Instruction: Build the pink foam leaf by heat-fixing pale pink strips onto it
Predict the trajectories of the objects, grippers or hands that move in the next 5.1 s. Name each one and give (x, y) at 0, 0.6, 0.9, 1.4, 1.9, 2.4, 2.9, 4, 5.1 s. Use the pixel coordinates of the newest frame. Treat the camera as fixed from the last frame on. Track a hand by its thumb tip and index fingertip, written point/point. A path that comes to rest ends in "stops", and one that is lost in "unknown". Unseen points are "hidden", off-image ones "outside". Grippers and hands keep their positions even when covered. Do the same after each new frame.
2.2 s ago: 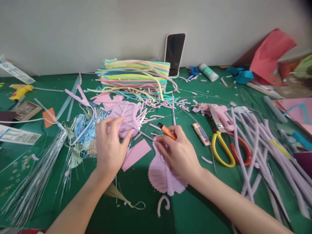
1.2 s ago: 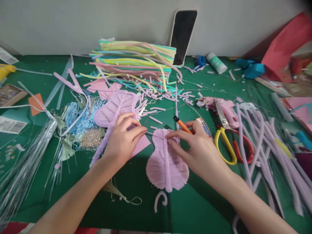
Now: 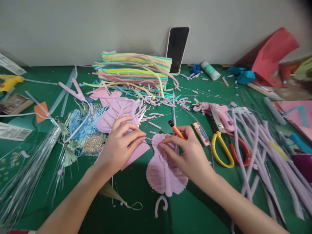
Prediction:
orange lighter: (177, 131) (180, 129) (180, 129) (179, 130) (186, 127) (181, 130) (176, 131) (195, 125) (188, 130)
thin pale pink pipe-cleaner strip: (152, 140) hidden hidden hidden hidden (154, 134) (156, 134) (163, 128) (167, 123)
left hand: (143, 137)/(146, 137) (127, 135)/(126, 138) (112, 125)/(116, 125) (103, 121)/(105, 122) (107, 120)/(110, 118) (145, 139)/(149, 137) (148, 141)/(152, 136) (139, 137)/(141, 135) (151, 140)/(150, 141)
right hand: (165, 144)/(163, 144) (167, 141)/(166, 140) (166, 141)/(165, 140) (167, 142)/(165, 140) (179, 134)/(186, 132) (169, 141)/(169, 139) (165, 143)/(163, 142) (184, 129)/(188, 125) (186, 125)/(190, 135)

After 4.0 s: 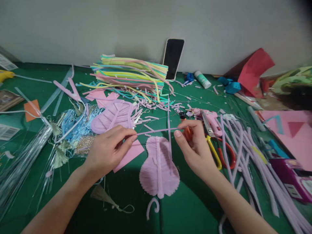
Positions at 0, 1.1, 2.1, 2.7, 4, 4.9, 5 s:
orange lighter: (187, 129) (180, 134) (173, 136) (179, 132) (188, 127) (172, 136) (174, 135)
thin pale pink pipe-cleaner strip: (157, 131) (161, 126) (159, 125) (162, 125) stops
left hand: (134, 139)/(136, 137) (145, 143)/(144, 144) (144, 141)/(143, 141) (142, 141)/(143, 142) stops
right hand: (177, 132)/(180, 129) (178, 129)/(182, 139) (170, 133)/(175, 139) (176, 127)/(181, 135) (186, 123)/(191, 131) (167, 134)/(172, 140) (170, 131)/(175, 138)

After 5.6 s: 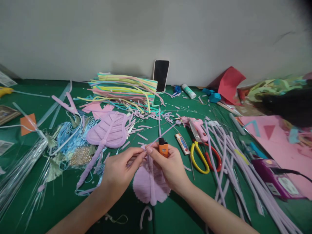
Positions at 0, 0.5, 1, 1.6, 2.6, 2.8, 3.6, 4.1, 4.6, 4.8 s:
orange lighter: (163, 149) (172, 142) (171, 141) (171, 142) (174, 139) (174, 140) (167, 145) (170, 143) (165, 148) (166, 145)
thin pale pink pipe-cleaner strip: (160, 136) (156, 135) (156, 134) (156, 137) (159, 136) (159, 137) (157, 136) (154, 133) stops
left hand: (143, 155)/(145, 154) (140, 157)/(140, 160) stops
right hand: (148, 148)/(148, 149) (173, 131)/(162, 146) (168, 140)/(171, 145) (168, 140)/(174, 148) (171, 137)/(179, 135) (170, 137)/(178, 136) (162, 142)/(170, 141) (166, 141)/(175, 140) (159, 146)/(168, 144) (162, 142)/(171, 141)

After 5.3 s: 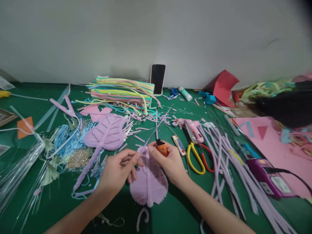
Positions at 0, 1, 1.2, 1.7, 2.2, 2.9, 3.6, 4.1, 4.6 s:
orange lighter: (162, 149) (172, 143) (172, 144) (167, 144) (174, 136) (177, 139) (177, 136) (184, 132) (180, 134)
thin pale pink pipe-cleaner strip: (156, 129) (161, 137) (161, 137) (159, 129) (158, 132) (160, 136) stops
right hand: (149, 147)/(150, 150) (160, 138)/(160, 145) (158, 139)/(158, 145) (168, 137)/(159, 149) (177, 132)/(168, 142) (180, 133)/(180, 146) (179, 133)/(180, 144) (188, 129)/(185, 140) (182, 133)/(183, 143)

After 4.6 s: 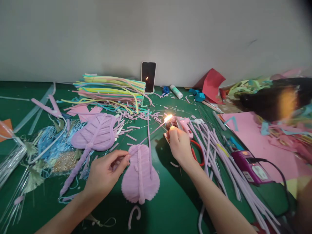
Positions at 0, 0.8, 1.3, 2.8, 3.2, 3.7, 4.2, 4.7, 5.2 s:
orange lighter: (170, 131) (161, 137) (157, 140) (161, 137) (156, 142) (152, 146) (139, 162) (161, 143) (171, 138)
thin pale pink pipe-cleaner strip: (152, 133) (151, 133) (151, 132) (147, 139) (149, 136) (160, 128) (147, 132) (137, 132) (154, 137)
left hand: (129, 157)/(128, 158) (129, 157)/(128, 158) (129, 156)/(128, 158) (134, 155)/(134, 162) (131, 152)/(132, 161) (132, 154)/(132, 153) (131, 156)/(133, 158) (130, 153)/(130, 158) (137, 161)/(135, 166)
right hand: (172, 130)/(173, 140) (163, 136)/(163, 147) (158, 137)/(159, 148) (149, 135)/(150, 138) (143, 142)/(144, 145) (138, 147)/(139, 151) (124, 171)/(128, 173) (144, 143)/(142, 142) (156, 134)/(155, 137)

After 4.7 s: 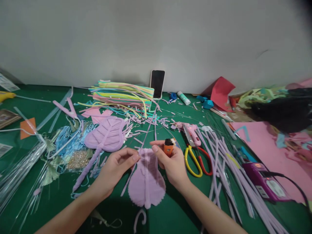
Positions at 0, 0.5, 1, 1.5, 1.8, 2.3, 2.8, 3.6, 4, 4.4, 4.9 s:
orange lighter: (169, 148) (180, 144) (180, 142) (173, 146) (172, 147) (185, 138) (175, 142) (157, 152) (150, 156) stops
thin pale pink pipe-cleaner strip: (146, 135) (162, 142) (160, 139) (161, 138) (160, 140) (152, 146) (145, 147) (135, 149) stops
left hand: (139, 156)/(138, 161) (145, 164)/(143, 168) (145, 163)/(141, 166) (145, 163)/(141, 166) (145, 163)/(141, 166) (132, 155)/(129, 158) (108, 146)/(113, 146) (100, 140)/(104, 140) (104, 141)/(106, 138) (116, 145)/(119, 144) (117, 146)/(119, 145)
right hand: (153, 147)/(150, 146) (165, 138)/(164, 142) (167, 138)/(161, 139) (158, 143)/(156, 146) (156, 146)/(156, 150) (176, 132)/(172, 130) (161, 139)/(162, 139) (148, 154)/(149, 151) (144, 158)/(144, 158) (148, 161)/(153, 164) (148, 160)/(152, 163)

